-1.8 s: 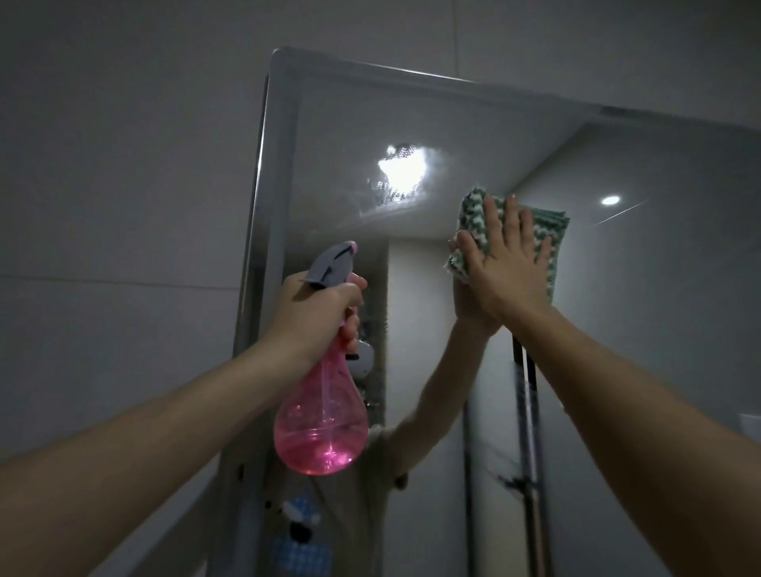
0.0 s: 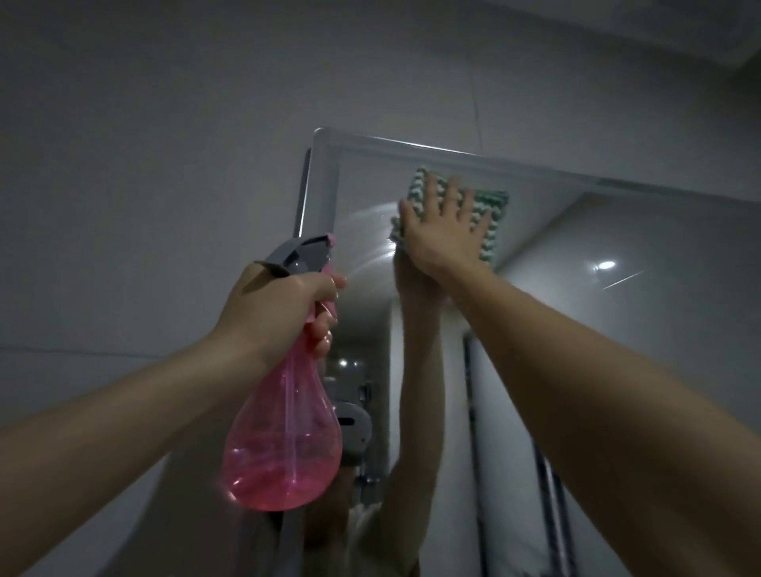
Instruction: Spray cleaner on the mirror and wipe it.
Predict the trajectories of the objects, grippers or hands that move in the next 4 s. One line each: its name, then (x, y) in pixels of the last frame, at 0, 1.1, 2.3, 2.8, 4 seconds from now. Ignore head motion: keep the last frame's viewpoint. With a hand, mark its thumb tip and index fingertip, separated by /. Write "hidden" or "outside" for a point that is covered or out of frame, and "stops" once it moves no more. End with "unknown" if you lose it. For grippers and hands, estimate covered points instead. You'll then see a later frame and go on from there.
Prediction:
pink spray bottle: (289, 399) (352, 363) (392, 557) (420, 507) (318, 458)
green and white zigzag cloth: (451, 220) (522, 194) (496, 384) outside (403, 457)
left hand: (333, 296)/(345, 290) (384, 271)/(395, 268) (413, 419)/(428, 407) (454, 373)/(457, 361) (349, 325)/(365, 310)
right hand: (405, 201)/(434, 172) (484, 180)/(503, 151) (441, 395)/(455, 334) outside/(459, 539) (327, 493)/(357, 403)

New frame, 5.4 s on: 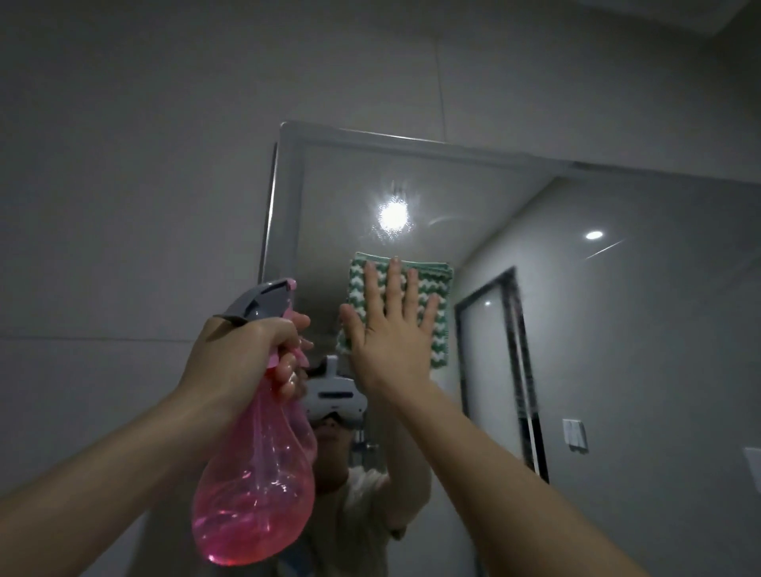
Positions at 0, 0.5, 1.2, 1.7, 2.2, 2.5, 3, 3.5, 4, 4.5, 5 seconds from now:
pink spray bottle: (262, 440) (225, 418) (277, 389) (209, 355) (282, 350) (272, 355) (282, 348) (298, 332) (301, 324) (286, 334) (304, 337)
green and white zigzag cloth: (396, 310) (342, 271) (449, 246) (334, 232) (380, 231) (387, 232) (403, 236) (407, 240) (408, 242) (409, 246) (413, 253)
left hand: (277, 358)/(288, 352) (257, 320)/(278, 313) (324, 301)/(332, 298) (271, 256)/(261, 277) (316, 284)/(308, 270) (318, 258)/(324, 283) (327, 248)/(336, 263) (329, 262)/(329, 263) (344, 268)/(350, 241) (348, 274)/(342, 226) (369, 276)/(359, 276)
right hand: (346, 303)/(373, 258) (298, 281)/(296, 234) (407, 228)/(430, 195) (284, 230)/(293, 186) (338, 234)/(343, 190) (343, 233)/(351, 191) (360, 236)/(369, 195) (363, 239)/(373, 198) (365, 240)/(375, 198) (366, 245)/(378, 203) (370, 252)/(382, 208)

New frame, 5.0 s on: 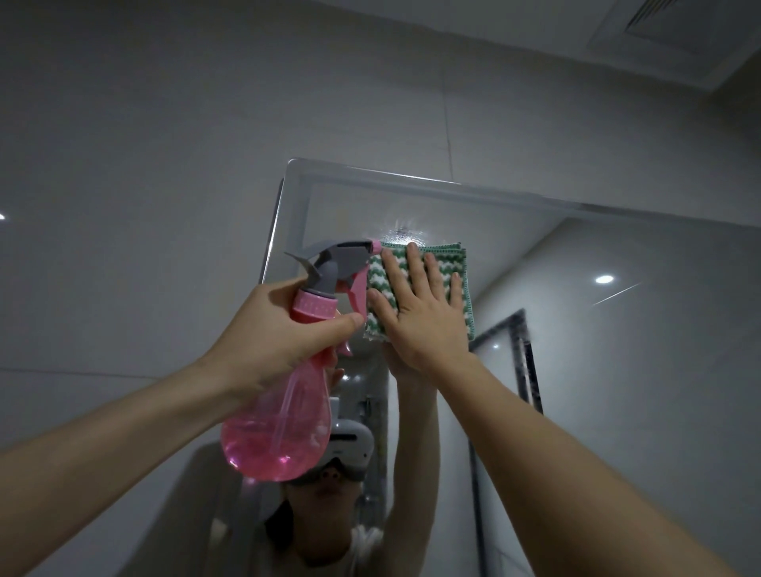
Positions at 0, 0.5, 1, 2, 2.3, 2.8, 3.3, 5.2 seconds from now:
pink spray bottle: (293, 381) (233, 395) (236, 382) (336, 313) (347, 311) (250, 287) (287, 361) (688, 411)
green and white zigzag cloth: (419, 292) (420, 293) (471, 296) (489, 241) (506, 250) (343, 191) (456, 256) (602, 537)
left hand: (368, 314)/(357, 314) (303, 321)/(287, 324) (300, 314)/(285, 317) (371, 262)/(369, 259) (384, 261)/(381, 261) (287, 235)/(281, 237) (332, 300)/(328, 300) (726, 359)/(676, 349)
right hand: (372, 290)/(387, 244) (375, 291)/(389, 245) (430, 278)/(458, 245) (454, 232)/(467, 200) (471, 229)/(490, 202) (303, 181)/(315, 149) (417, 250)/(431, 214) (563, 551)/(547, 493)

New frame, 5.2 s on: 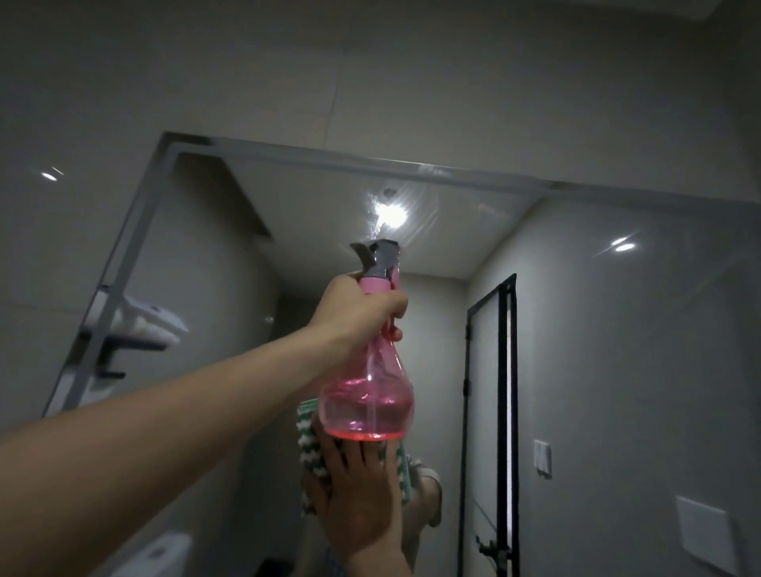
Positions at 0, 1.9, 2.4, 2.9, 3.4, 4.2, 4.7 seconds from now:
pink spray bottle: (370, 357) hidden hidden hidden (313, 549) (208, 508) (319, 466)
green and white zigzag cloth: (352, 457) hidden hidden hidden (455, 484) (330, 401) (481, 381)

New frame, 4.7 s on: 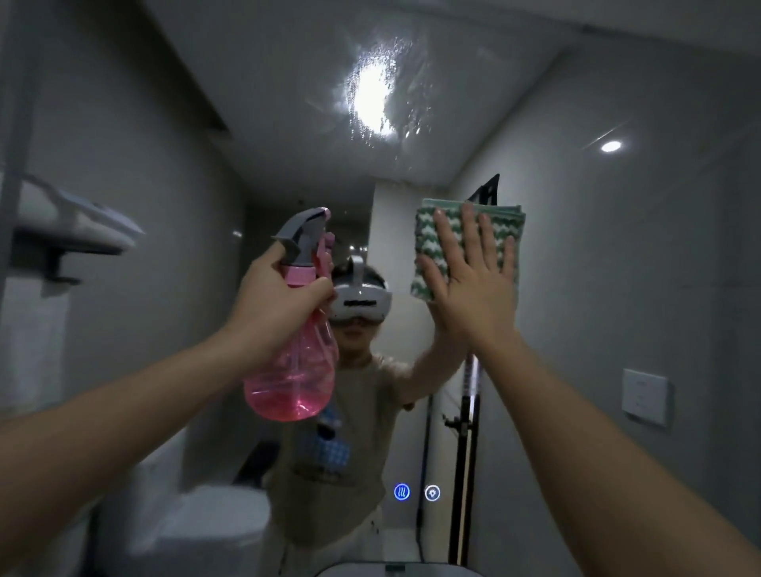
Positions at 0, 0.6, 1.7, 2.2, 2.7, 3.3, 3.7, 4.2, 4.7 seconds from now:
pink spray bottle: (296, 335) (274, 255) (317, 225) (208, 182) (293, 139) (301, 116) (224, 78) (323, 122) (346, 119)
green and white zigzag cloth: (468, 255) (392, 200) (483, 161) (317, 97) (405, 68) (481, 54) (324, 20) (523, 70) (465, 63)
left hand: (334, 287)/(332, 257) (316, 205)/(319, 183) (353, 176)/(356, 160) (249, 124)/(246, 112) (329, 86)/(329, 64) (334, 67)/(339, 51) (264, 27)/(262, 11) (361, 81)/(365, 66) (384, 73)/(389, 58)
right hand: (427, 255)/(446, 209) (347, 189)/(369, 140) (445, 146)/(465, 100) (265, 81)/(284, 30) (363, 65)/(365, 16) (443, 26)/outside (275, 8)/outside (486, 53)/(504, 10) (427, 35)/outside

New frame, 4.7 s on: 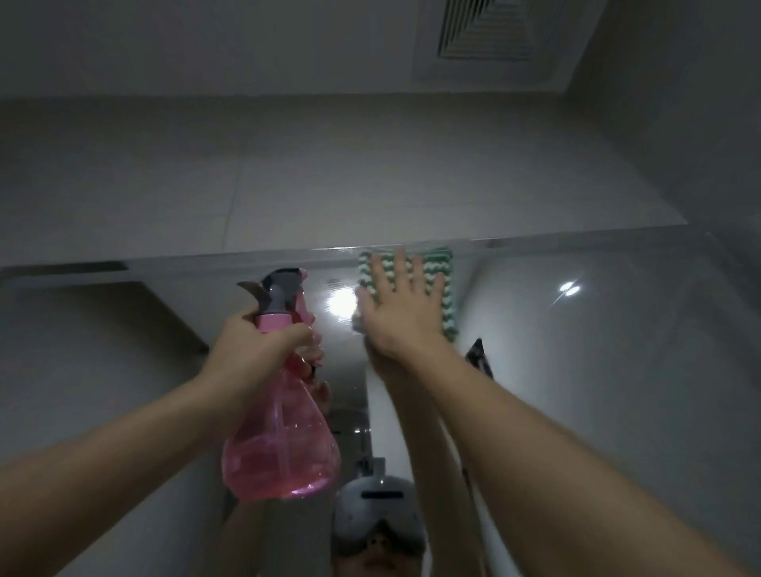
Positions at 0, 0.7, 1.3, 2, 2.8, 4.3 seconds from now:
pink spray bottle: (279, 401) (245, 414) (245, 364) (163, 379) outside hidden
green and white zigzag cloth: (405, 294) (421, 295) (458, 280) (325, 293) (450, 506) outside
left hand: (317, 340)/(318, 328) (288, 343)/(288, 328) (287, 302)/(285, 290) (215, 315)/(213, 309) outside unknown
right hand: (362, 282)/(378, 244) (382, 293)/(384, 255) (419, 259)/(442, 234) (280, 295)/(280, 259) (388, 520)/(397, 441) outside

